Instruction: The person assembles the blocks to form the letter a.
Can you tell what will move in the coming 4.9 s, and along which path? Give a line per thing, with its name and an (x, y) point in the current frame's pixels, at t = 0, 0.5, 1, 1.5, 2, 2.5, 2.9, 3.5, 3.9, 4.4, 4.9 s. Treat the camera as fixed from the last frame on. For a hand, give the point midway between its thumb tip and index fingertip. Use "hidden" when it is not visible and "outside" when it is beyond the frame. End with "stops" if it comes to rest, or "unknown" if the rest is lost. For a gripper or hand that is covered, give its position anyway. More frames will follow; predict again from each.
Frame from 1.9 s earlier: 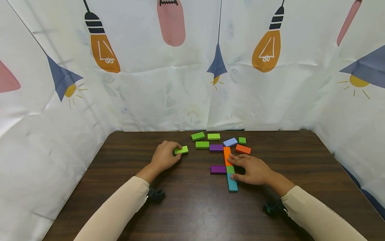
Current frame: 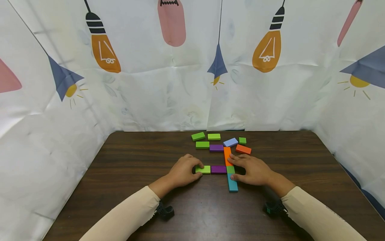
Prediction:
green rectangular block: (198, 136) (198, 136) (198, 136) (198, 136) (198, 136) (191, 138) (188, 140) (184, 147) (183, 151) (185, 164) (189, 173)

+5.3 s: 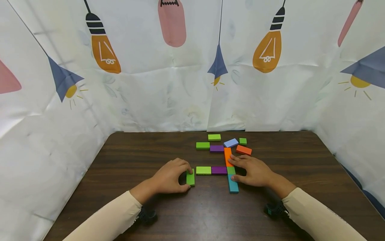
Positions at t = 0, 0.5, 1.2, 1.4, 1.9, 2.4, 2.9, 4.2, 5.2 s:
lime green rectangular block: (214, 137) (214, 137) (214, 137) (214, 137) (214, 137) (214, 137) (214, 137) (185, 140) (186, 145)
left hand: (185, 182) (186, 183) (187, 184) (187, 181) (191, 159) (203, 150) (209, 147) (179, 144) (180, 148)

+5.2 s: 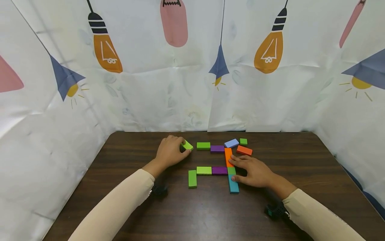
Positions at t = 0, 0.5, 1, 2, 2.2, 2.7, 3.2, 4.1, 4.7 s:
lime green rectangular block: (187, 145) (193, 160) (194, 174) (198, 193) (197, 196) (198, 200) (199, 199) stops
left hand: (181, 148) (186, 165) (188, 180) (192, 201) (192, 202) (191, 207) (188, 200) (190, 199) (189, 203)

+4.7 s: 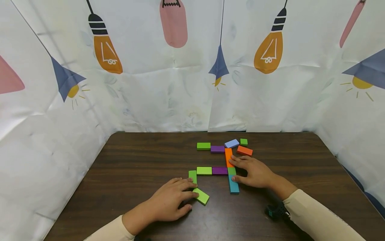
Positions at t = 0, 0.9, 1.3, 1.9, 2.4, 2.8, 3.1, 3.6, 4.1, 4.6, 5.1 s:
red-orange rectangular block: (245, 151) (245, 151) (245, 152) (248, 154) (243, 159) (238, 165) (233, 174) (227, 185) (223, 192) (221, 195) (220, 196)
right hand: (226, 171) (242, 153) (244, 155) (246, 157) (241, 162) (237, 169) (232, 178) (226, 189) (221, 196) (219, 199) (219, 199)

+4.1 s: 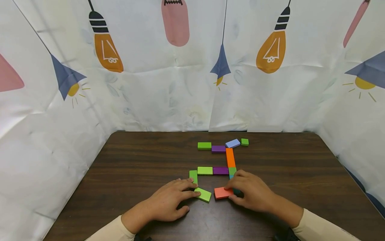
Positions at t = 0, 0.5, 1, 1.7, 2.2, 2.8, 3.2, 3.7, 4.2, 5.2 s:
right hand: (222, 197) (220, 199) (220, 200) (220, 201) (220, 202) (219, 202) (220, 203) (220, 204) (223, 186) (241, 147)

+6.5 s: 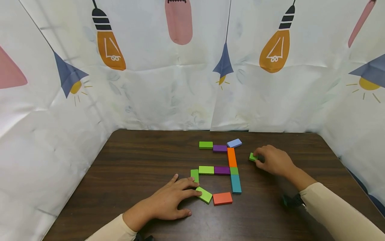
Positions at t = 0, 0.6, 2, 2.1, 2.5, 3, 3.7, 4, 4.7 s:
small green square block: (254, 157) (248, 177) (239, 199) stops
light blue rectangular block: (235, 143) (235, 143) (235, 143) (235, 143) (235, 143) (235, 143) (234, 143) (234, 143) (246, 143)
right hand: (251, 162) (246, 184) (235, 208) (235, 208) (235, 208) (239, 180) (235, 148) (234, 147) (242, 146)

